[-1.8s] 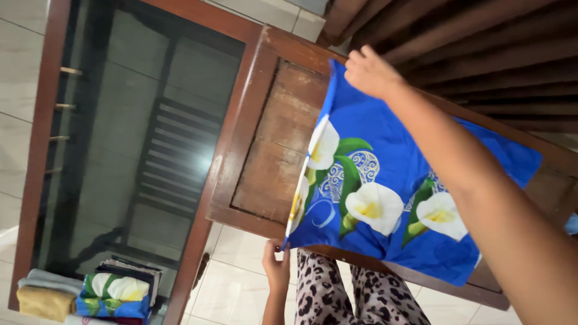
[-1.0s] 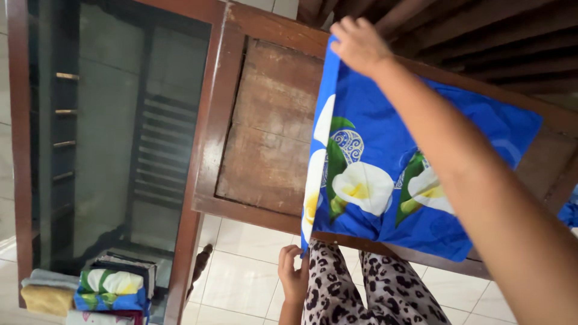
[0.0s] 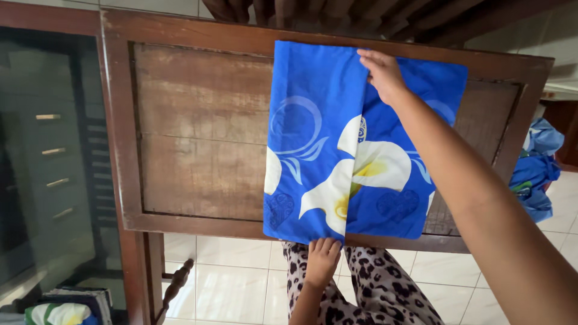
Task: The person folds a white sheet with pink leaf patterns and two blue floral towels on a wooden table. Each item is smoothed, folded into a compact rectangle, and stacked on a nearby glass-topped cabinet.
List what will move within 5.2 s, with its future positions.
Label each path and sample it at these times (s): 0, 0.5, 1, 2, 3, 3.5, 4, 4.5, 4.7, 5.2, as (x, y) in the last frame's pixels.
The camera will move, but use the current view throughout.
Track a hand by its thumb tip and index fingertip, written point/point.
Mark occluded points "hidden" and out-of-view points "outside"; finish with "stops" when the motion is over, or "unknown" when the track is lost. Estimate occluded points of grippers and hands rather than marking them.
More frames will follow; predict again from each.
blue floral cloth: (355, 141) (360, 136) (363, 133) (364, 130) (355, 139) (355, 132) (374, 141) (405, 152) (392, 148) (353, 146)
left hand: (339, 251)/(340, 243) (341, 242)/(341, 232) (305, 223)/(275, 214) (325, 236)/(297, 220) (347, 257)/(332, 232) (363, 153)/(369, 130) (430, 75)/(452, 67) (444, 60)/(461, 61) (406, 62)/(428, 63) (311, 69)/(329, 67)
right hand: (363, 61)/(358, 54) (358, 65)/(355, 53) (287, 225)/(267, 210) (285, 141)/(271, 115) (340, 84)/(337, 52) (413, 228)/(433, 224) (412, 236)/(412, 238) (436, 256)/(440, 255) (404, 270)/(409, 267) (338, 269)/(344, 259)

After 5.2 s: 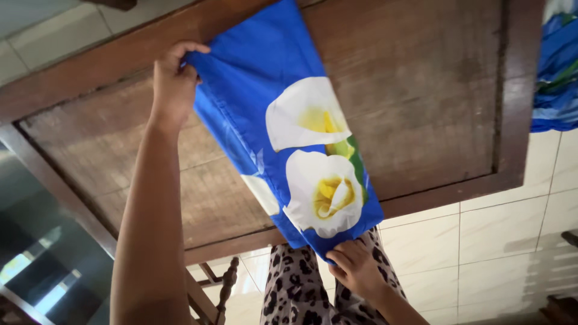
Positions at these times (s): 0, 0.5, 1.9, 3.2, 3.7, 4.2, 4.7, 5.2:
blue floral cloth: (289, 131) (280, 131) (305, 158) (308, 153) (302, 154) (297, 155) (299, 159) (290, 165)
left hand: (191, 65)/(208, 52) (192, 75)/(190, 63) (226, 218)/(208, 216) (241, 170)/(216, 153) (251, 191)/(234, 175) (318, 180)/(299, 156) (346, 163)/(337, 138) (276, 175)/(309, 147)
right hand: (329, 265)/(331, 255) (301, 255)/(297, 245) (397, 114)/(407, 83) (350, 144)/(371, 122) (363, 169)/(382, 146) (402, 166)/(421, 154) (400, 169)/(407, 160) (370, 208)/(377, 169)

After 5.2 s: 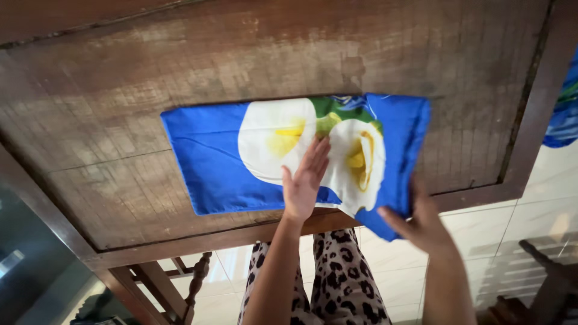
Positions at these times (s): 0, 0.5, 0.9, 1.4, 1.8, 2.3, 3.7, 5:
blue floral cloth: (296, 155) (253, 159) (242, 157) (226, 156) (227, 163) (226, 171) (242, 162) (229, 163)
left hand: (281, 166)/(318, 138) (222, 213)/(259, 177) (235, 252)/(245, 207) (219, 205)/(221, 195) (187, 190)/(192, 181) (181, 183)/(181, 179) (235, 226)/(231, 226) (226, 178)/(202, 164)
right hand: (381, 210)/(391, 168) (261, 224)/(266, 174) (202, 211)/(199, 171) (196, 181)/(171, 165) (283, 149)/(288, 131) (253, 125)/(263, 119) (300, 184)/(302, 143) (237, 187)/(231, 158)

